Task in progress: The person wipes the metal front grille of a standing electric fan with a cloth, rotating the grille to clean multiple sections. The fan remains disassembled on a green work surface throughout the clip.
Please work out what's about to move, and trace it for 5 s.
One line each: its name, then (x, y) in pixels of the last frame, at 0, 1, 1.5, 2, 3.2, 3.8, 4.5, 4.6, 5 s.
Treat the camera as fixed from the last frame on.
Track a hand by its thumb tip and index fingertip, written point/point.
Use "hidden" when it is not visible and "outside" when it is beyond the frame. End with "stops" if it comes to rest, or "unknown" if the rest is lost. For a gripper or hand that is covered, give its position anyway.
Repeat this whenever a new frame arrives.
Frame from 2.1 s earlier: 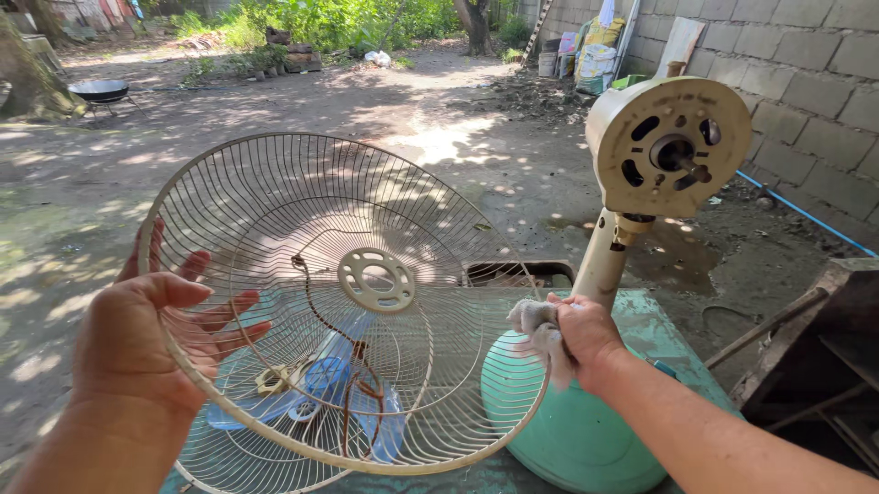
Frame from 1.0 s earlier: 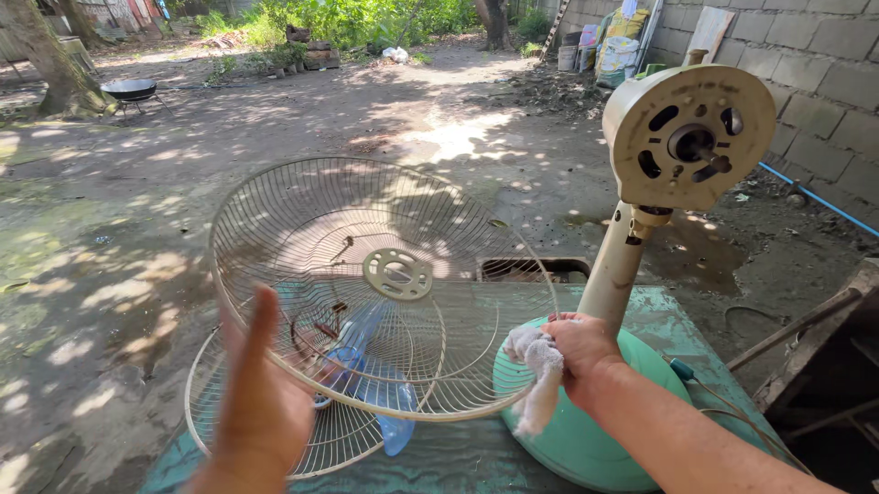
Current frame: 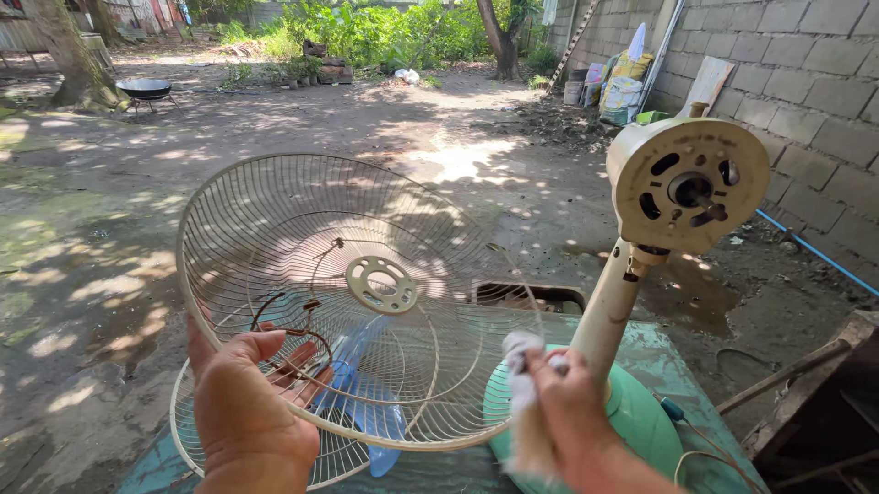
cream wire fan grille: (363, 296) (370, 319) (380, 317) (374, 308) (386, 297) (386, 317) (371, 265) (365, 277) (411, 286)
white cleaning cloth: (526, 398) (551, 340) (561, 354) (541, 349) (555, 319) (544, 343) (498, 380) (488, 389) (507, 357)
left hand: (269, 339)/(192, 314) (253, 348)/(228, 330) (260, 357)/(211, 312) (233, 327)/(201, 273) (254, 312)/(259, 308) (227, 305)/(222, 282) (316, 320)/(238, 304) (295, 319)/(226, 304) (311, 310)/(265, 291)
right hand: (534, 356)/(539, 360) (561, 300)/(563, 306) (574, 316)/(580, 326) (556, 319)/(564, 328) (570, 287)/(579, 296) (559, 311)/(571, 317) (512, 373)/(518, 367) (515, 368)/(531, 354) (501, 379)/(507, 354)

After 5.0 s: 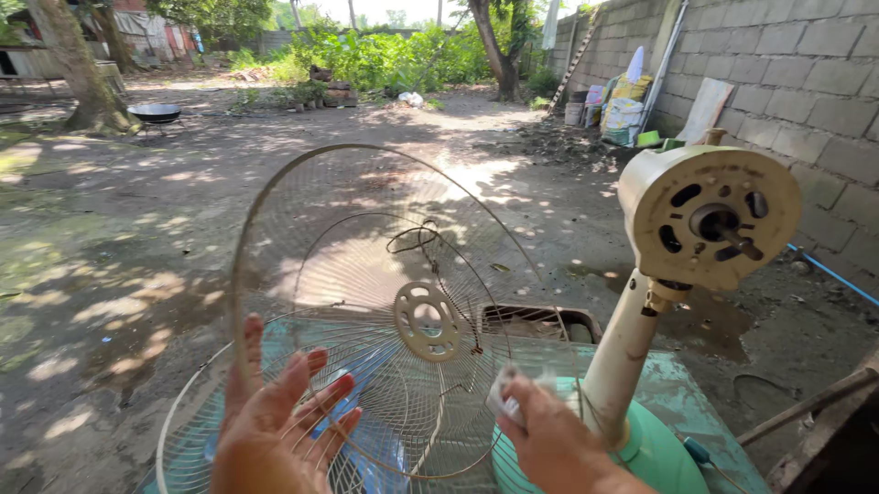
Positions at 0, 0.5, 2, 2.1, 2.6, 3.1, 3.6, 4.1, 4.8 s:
cream wire fan grille: (402, 327) (403, 314) (401, 346) (399, 343) (398, 319) (401, 326) (404, 317) (402, 324) (426, 314)
white cleaning cloth: (507, 395) (506, 428) (507, 357) (497, 396) (521, 401) (515, 423) (406, 461) (485, 400) (477, 350)
left hand: (292, 359)/(245, 336) (296, 340)/(260, 293) (249, 363)/(236, 339) (262, 356)/(243, 327) (260, 337)/(237, 307) (269, 334)/(242, 314) (285, 325)/(256, 294) (273, 328)/(252, 299) (318, 330)/(283, 294)
right hand: (501, 420)/(506, 392) (514, 439)/(509, 421) (507, 388)/(500, 357) (489, 414)/(483, 376) (533, 408)/(518, 390) (526, 436)/(510, 420) (434, 492)/(435, 486) (468, 415)/(479, 379) (471, 370)/(473, 347)

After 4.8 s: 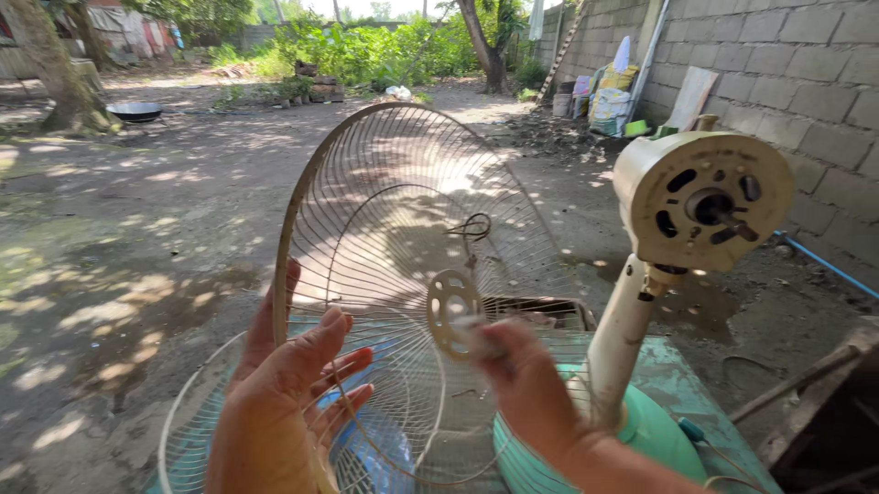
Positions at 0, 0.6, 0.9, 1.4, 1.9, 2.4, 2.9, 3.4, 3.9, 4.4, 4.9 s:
cream wire fan grille: (433, 305) (429, 315) (439, 317) (451, 325) (460, 332) (534, 272) (428, 331) (421, 347) (462, 354) (466, 362) (448, 373)
white cleaning cloth: (481, 340) (482, 344) (451, 327) (484, 385) (535, 355) (646, 292) (595, 402) (552, 334) (509, 319) (505, 327) (552, 344)
left hand: (325, 322)/(286, 288) (330, 318)/(290, 282) (353, 316)/(311, 286) (362, 319)/(326, 284) (357, 264)/(341, 277) (324, 325)/(325, 359) (190, 361)/(220, 389) (244, 314)/(294, 348) (317, 321)/(370, 355) (324, 315)/(389, 344) (312, 311)/(353, 363)
right hand: (475, 361)/(476, 337) (468, 348)/(464, 326) (460, 336)/(444, 321) (482, 394)/(479, 380) (431, 491)/(413, 418) (712, 225)/(652, 194) (644, 358)/(593, 362) (556, 335)/(559, 305) (523, 342)/(520, 325) (521, 339)/(514, 332) (575, 329)/(553, 320)

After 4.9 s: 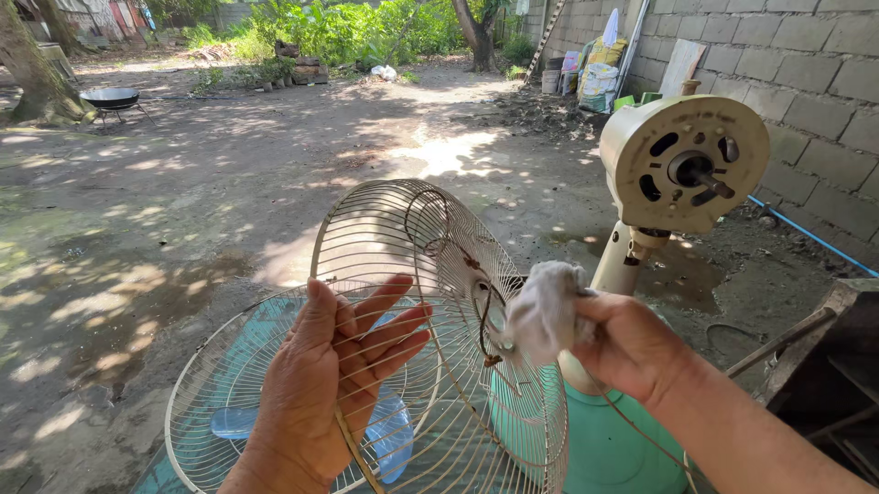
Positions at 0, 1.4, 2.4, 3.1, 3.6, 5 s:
cream wire fan grille: (442, 336) (464, 328) (500, 331) (460, 313) (461, 319) (458, 320)
white cleaning cloth: (544, 312) (511, 291) (497, 143) (554, 251) (532, 260) (544, 306)
left hand: (308, 279)/(350, 327) (344, 269)/(395, 297) (415, 288)/(455, 310) (281, 287)/(349, 292) (306, 282)/(369, 290) (289, 278)/(344, 303)
right hand: (566, 296)/(546, 289) (504, 295)/(499, 268) (499, 148)/(479, 136) (549, 264)/(547, 214) (523, 273)/(528, 242) (549, 311)/(525, 277)

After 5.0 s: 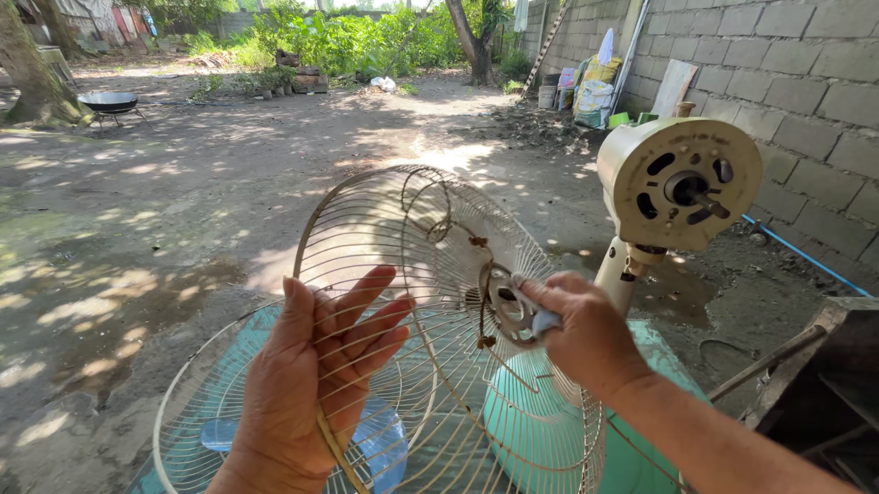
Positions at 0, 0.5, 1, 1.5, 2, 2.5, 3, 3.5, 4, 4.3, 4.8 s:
cream wire fan grille: (456, 329) (453, 322) (466, 353) (472, 360) (468, 348) (469, 348) (474, 353) (462, 353) (473, 350) (468, 352) (446, 345)
white cleaning cloth: (541, 316) (518, 289) (546, 315) (534, 362) (537, 366) (540, 363) (555, 372) (564, 375) (542, 363) (531, 355) (544, 339)
left hand: (286, 285)/(341, 311) (292, 278)/(338, 310) (323, 298)/(378, 324) (333, 279)/(388, 296) (333, 277)/(380, 293) (346, 275)/(393, 287) (345, 271)/(389, 289) (342, 270)/(392, 279) (353, 263)/(388, 294) (348, 253)/(399, 262) (314, 267)/(378, 269)
right hand: (547, 321)/(523, 286) (524, 294)/(504, 264) (546, 332)/(517, 305) (535, 376)/(510, 344) (534, 376)/(509, 343) (538, 365)/(531, 339) (551, 365)/(538, 345) (564, 361)/(543, 335) (540, 377)/(521, 337) (531, 357)/(511, 331) (545, 319)/(531, 293)

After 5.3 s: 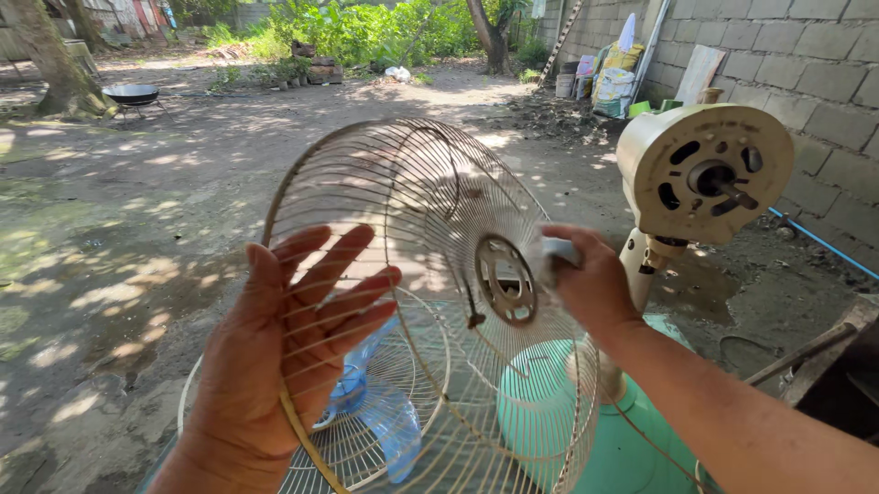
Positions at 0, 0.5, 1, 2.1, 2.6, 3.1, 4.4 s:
cream wire fan grille: (442, 305) (412, 297) (404, 279) (458, 361) (460, 353) (475, 349) (487, 350)
white cleaning cloth: (554, 258) (582, 275) (629, 338) (460, 382) (450, 384) (479, 351) (476, 339)
left hand: (257, 244)/(332, 234) (207, 225)/(294, 226) (84, 174)/(220, 216) (327, 347)/(303, 268) (377, 363)/(364, 251) (416, 334)/(391, 238) (420, 334)/(411, 232)
right hand: (543, 253)/(538, 220) (587, 267)/(578, 244) (636, 312)/(612, 315) (472, 400)/(455, 362) (469, 390)/(456, 362) (493, 365)/(477, 326) (479, 339)/(476, 309)

